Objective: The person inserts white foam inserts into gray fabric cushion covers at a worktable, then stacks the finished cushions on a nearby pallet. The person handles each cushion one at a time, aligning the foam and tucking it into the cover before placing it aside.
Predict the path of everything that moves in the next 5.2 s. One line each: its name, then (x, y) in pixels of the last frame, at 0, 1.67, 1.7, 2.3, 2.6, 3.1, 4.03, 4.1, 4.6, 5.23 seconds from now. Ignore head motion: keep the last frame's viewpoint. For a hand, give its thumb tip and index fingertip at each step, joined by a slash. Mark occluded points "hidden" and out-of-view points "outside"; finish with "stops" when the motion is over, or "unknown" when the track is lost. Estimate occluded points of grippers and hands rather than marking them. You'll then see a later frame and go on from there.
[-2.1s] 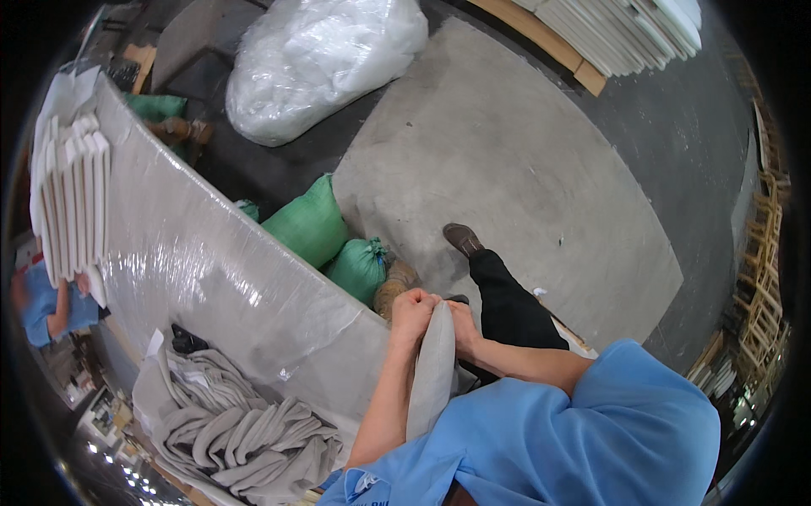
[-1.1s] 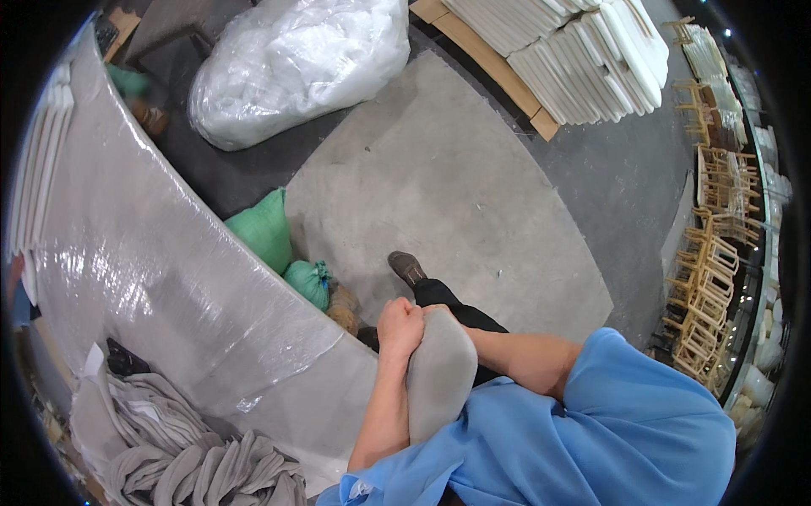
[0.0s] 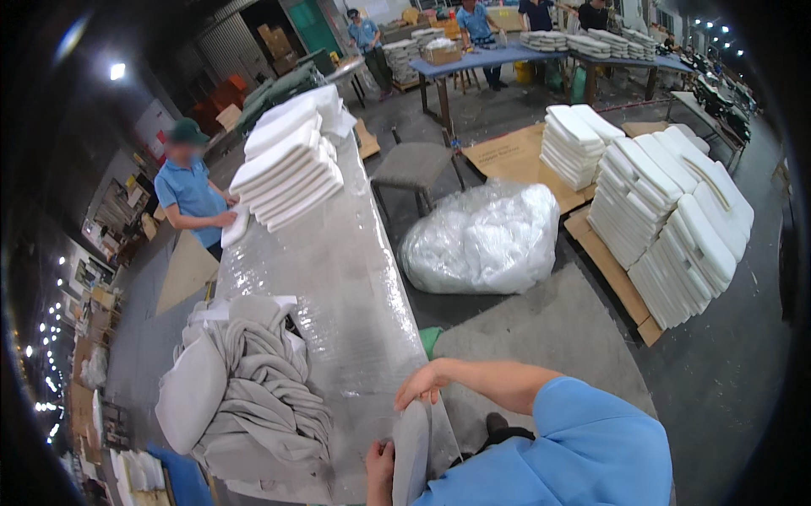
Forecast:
gray fabric-covered cushion: (411, 453) (420, 452) (418, 451) (433, 451) (424, 454) (430, 458) (342, 423) (356, 452) (419, 464) (431, 460)
left hand: (391, 444)/(390, 439) (389, 476)/(386, 480) (389, 477)/(386, 481) (395, 493)/(404, 496) (389, 494)/(400, 496) (392, 497)/(396, 504) (348, 490)/(363, 469) (335, 488)/(355, 470) (394, 476)/(397, 480) (389, 486)/(394, 488)
right hand: (397, 412)/(400, 413) (385, 432)/(388, 430) (384, 433)/(387, 430) (392, 430)/(394, 425) (383, 427)/(390, 420) (377, 413)/(375, 407) (410, 419)/(377, 381) (421, 429)/(379, 412) (446, 481)/(417, 493) (386, 449)/(386, 441)

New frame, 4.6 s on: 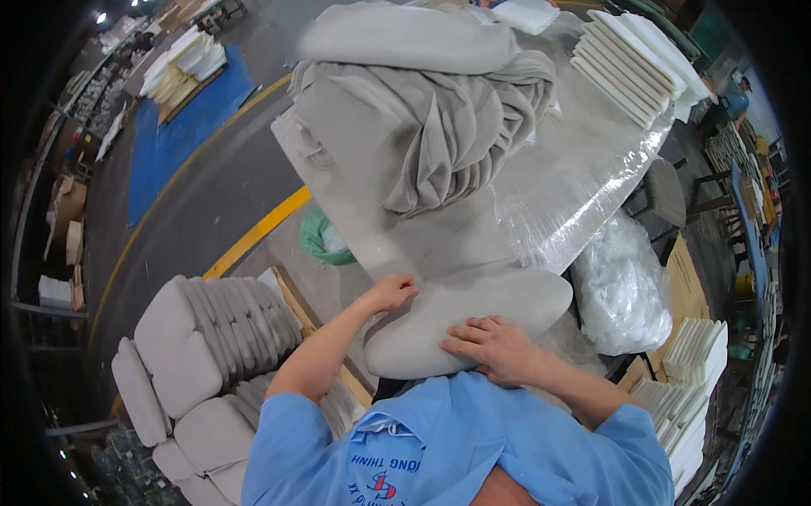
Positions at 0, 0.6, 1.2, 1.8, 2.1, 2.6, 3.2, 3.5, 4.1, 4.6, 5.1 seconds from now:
gray fabric-covered cushion: (463, 319) (464, 326) (465, 309) (462, 328) (459, 328) (457, 331) (457, 329) (472, 293) (527, 296) (494, 272) (478, 266)
left hand: (417, 291)/(411, 294) (402, 290)/(398, 295) (374, 319)/(360, 313) (381, 340)/(365, 351) (375, 334)/(370, 350) (371, 325)/(383, 342) (351, 301)/(378, 314) (321, 252)/(360, 254) (462, 139)/(499, 163) (518, 141)/(534, 158) (514, 163)/(516, 161)
right hand: (475, 365)/(450, 343) (455, 273)/(462, 268) (507, 229)/(518, 219) (525, 272)/(541, 278) (524, 269)/(534, 285) (526, 272)/(535, 291) (541, 272)/(538, 284) (611, 302)/(577, 298) (555, 361)/(535, 355) (470, 335)/(462, 326) (537, 211)/(537, 198)

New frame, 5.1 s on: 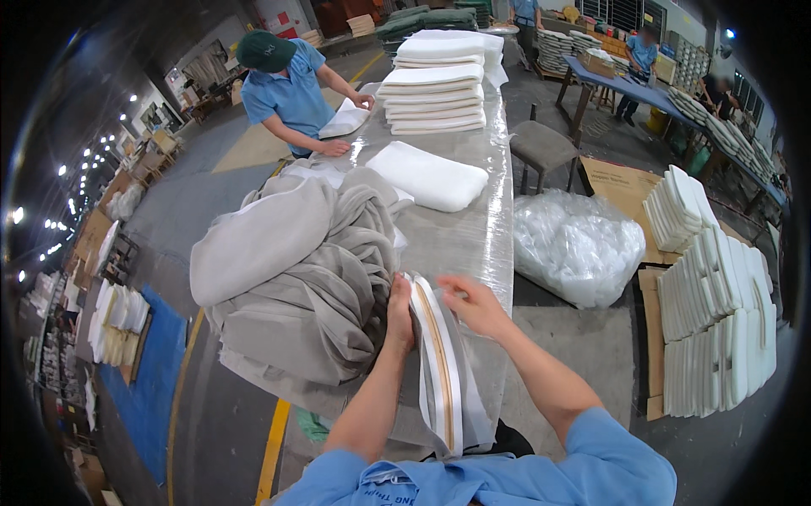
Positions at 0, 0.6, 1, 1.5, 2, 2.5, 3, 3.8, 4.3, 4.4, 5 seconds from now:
gray fabric-covered cushion: (444, 367) (450, 364) (449, 361) (436, 350) (458, 356) (478, 353) (448, 366) (452, 361) (461, 354) (459, 359) (454, 343)
left hand: (406, 275)/(410, 266) (415, 279)/(414, 281) (414, 285)/(416, 281) (412, 293)/(415, 289) (424, 249)/(435, 260) (416, 246)/(424, 258) (368, 428)/(370, 417) (471, 283)/(469, 260) (472, 270)/(471, 266) (467, 273)/(466, 269) (471, 232)/(475, 254)
right hand: (449, 298)/(443, 285) (418, 271)/(420, 272) (426, 278)/(424, 280) (425, 285)/(424, 288) (453, 279)/(452, 273) (559, 395)/(534, 387) (566, 261)/(528, 257) (487, 277)/(483, 283) (477, 279)/(481, 286) (471, 286)/(476, 291) (488, 253)/(457, 258)

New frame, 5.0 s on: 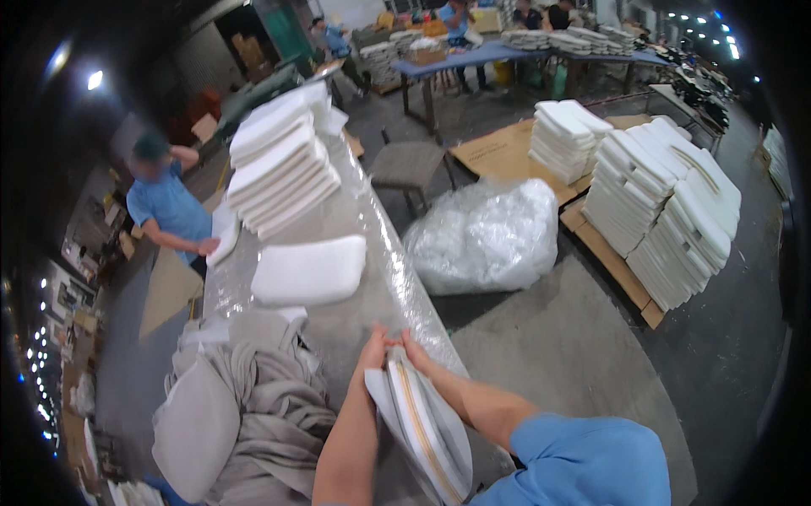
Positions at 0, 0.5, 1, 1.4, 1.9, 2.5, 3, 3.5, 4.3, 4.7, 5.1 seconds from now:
gray fabric-covered cushion: (421, 424) (424, 432) (409, 437) (408, 449) (433, 432) (410, 428) (454, 492) outside (441, 496) (442, 490) (454, 486)
left hand: (369, 323)/(387, 335) (377, 336)/(388, 332) (359, 331)/(386, 340) (350, 348)/(362, 337) (403, 458)/(385, 454) (441, 478)/(424, 461) outside outside/(391, 499) (398, 486)/(395, 488) (402, 485)/(400, 488) (409, 484)/(406, 487)
right hand: (399, 327)/(374, 347) (398, 321)/(383, 330) (375, 319)/(362, 336) (352, 338)/(356, 327) (419, 336)/(411, 345) (432, 367)/(427, 366) (427, 473)/(426, 457) (422, 490)/(412, 483) (412, 471)/(415, 465) (424, 466)/(432, 456) (430, 454)/(434, 446)

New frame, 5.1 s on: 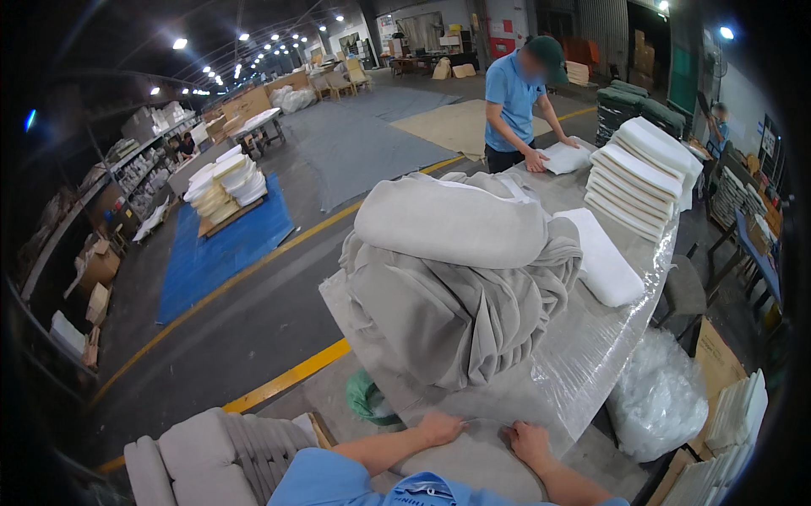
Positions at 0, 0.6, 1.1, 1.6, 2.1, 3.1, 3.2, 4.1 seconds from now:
gray fabric-covered cushion: (475, 464) (473, 458) (523, 425) (525, 446) (485, 468) (487, 477) (486, 478) (493, 478)
left hand: (468, 427)/(459, 424) (403, 415)/(423, 421) (417, 391)/(425, 378) (503, 406)/(495, 414) (484, 439)/(474, 433) (474, 433)/(458, 432) (473, 432)/(458, 431) (430, 464)/(408, 442)
right hand: (506, 432)/(513, 432) (474, 450)/(470, 443) (532, 433)/(553, 394) (564, 465)/(578, 447) (594, 461)/(585, 459) (514, 436)/(516, 433) (514, 436)/(515, 434) (537, 474)/(574, 459)

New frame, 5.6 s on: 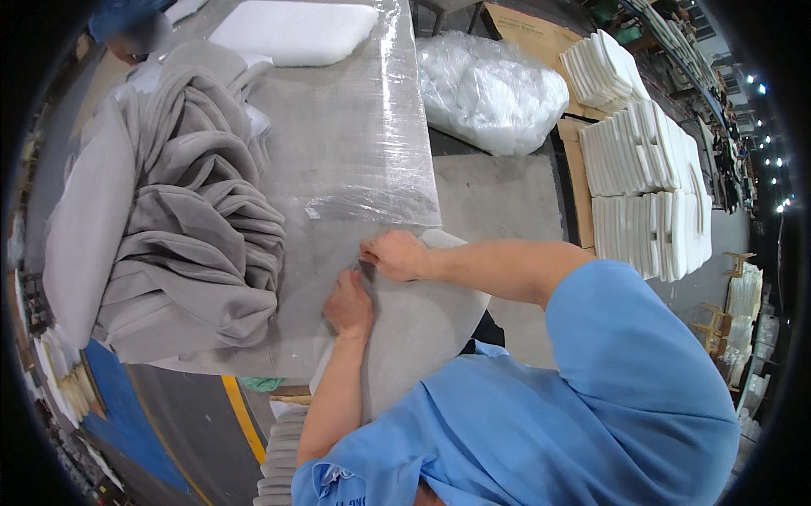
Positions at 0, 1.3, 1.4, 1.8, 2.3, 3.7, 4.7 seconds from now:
gray fabric-covered cushion: (412, 326) (373, 347) (362, 337) (369, 318) (370, 313) (363, 449) outside
left hand: (355, 272)/(351, 279) (297, 391)/(307, 376) (275, 378)/(295, 366) (256, 363)/(283, 358) (265, 351)/(291, 338) (404, 483)/(389, 466) outside
right hand: (364, 258)/(370, 256) (440, 284)/(432, 267) (419, 259)/(415, 249) (328, 411)/(286, 390) (517, 161)/(506, 169) (320, 399)/(305, 384) outside

